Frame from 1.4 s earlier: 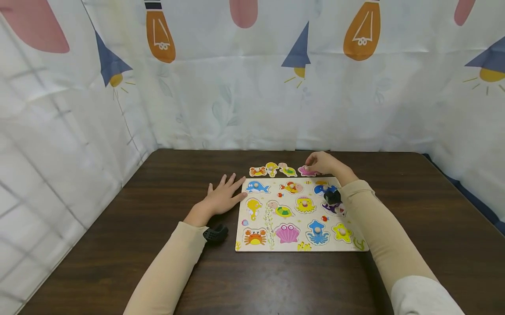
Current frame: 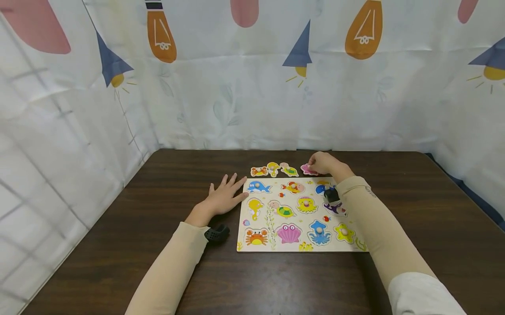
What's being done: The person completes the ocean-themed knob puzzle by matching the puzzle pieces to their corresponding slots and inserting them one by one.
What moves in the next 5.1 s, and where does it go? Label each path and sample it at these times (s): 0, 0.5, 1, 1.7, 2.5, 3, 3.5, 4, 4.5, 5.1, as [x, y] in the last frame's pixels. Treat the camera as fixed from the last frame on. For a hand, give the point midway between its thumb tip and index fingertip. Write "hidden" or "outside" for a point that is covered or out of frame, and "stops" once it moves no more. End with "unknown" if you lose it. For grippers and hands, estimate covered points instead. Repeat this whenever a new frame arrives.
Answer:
pink shell puzzle piece: [310, 170] [310, 169] [306, 174] [301, 197] [293, 226] [290, 232] stops
right hand: [303, 169] [304, 167] [300, 174] [293, 198] [286, 226] [282, 234] [280, 236] [279, 237] [279, 237] [283, 216]

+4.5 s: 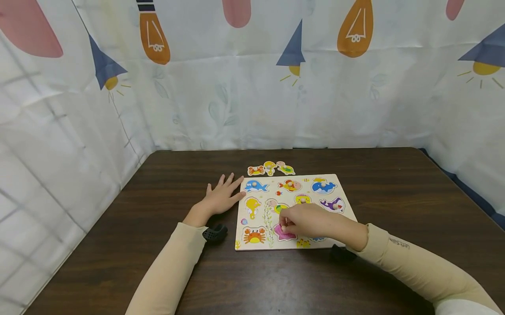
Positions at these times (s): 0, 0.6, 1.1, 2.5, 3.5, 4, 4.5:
right hand: [277, 235] [280, 214] [284, 175] [277, 167] [278, 166] [279, 165] [277, 169]

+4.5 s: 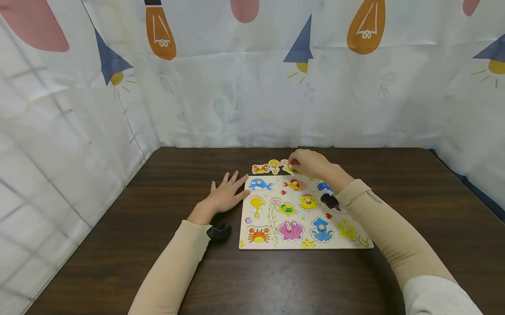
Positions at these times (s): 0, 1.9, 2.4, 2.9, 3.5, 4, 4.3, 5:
green turtle puzzle piece: [290, 167] [285, 206] stops
right hand: [282, 168] [277, 206] [276, 209] [276, 211] [275, 210] [275, 211] [275, 211] [275, 177]

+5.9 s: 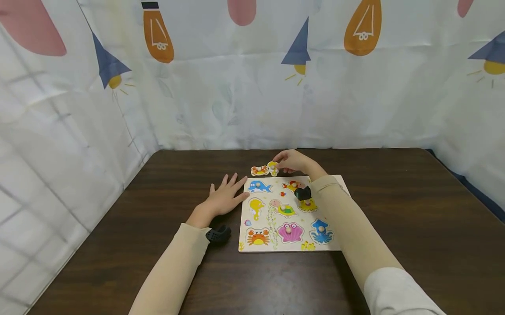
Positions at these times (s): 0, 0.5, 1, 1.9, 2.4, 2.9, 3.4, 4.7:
yellow seahorse puzzle piece: [273, 168] [273, 168] [274, 168] [275, 165] [275, 169] [271, 180] [264, 193] [256, 209]
right hand: [268, 164] [265, 168] [265, 170] [266, 165] [267, 170] [262, 181] [255, 195] [246, 211]

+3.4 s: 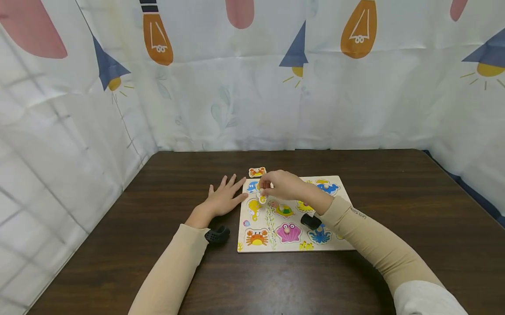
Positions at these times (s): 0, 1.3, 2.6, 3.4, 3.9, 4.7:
yellow seahorse puzzle piece: [262, 193] [255, 210] stops
right hand: [253, 196] [244, 211] [245, 213] [249, 181] [250, 162] [248, 171]

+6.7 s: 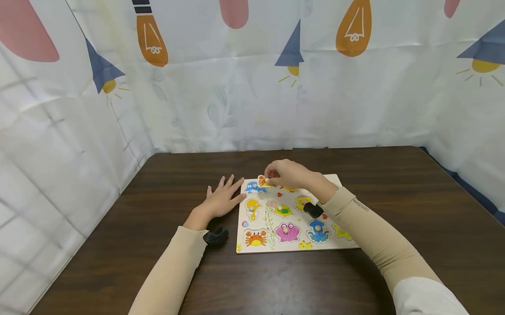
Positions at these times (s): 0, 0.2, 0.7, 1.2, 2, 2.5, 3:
orange crab puzzle piece: [266, 181] [268, 190] [269, 211] [262, 232] [256, 238] stops
right hand: [259, 184] [260, 193] [263, 215] [257, 236] [250, 241] stops

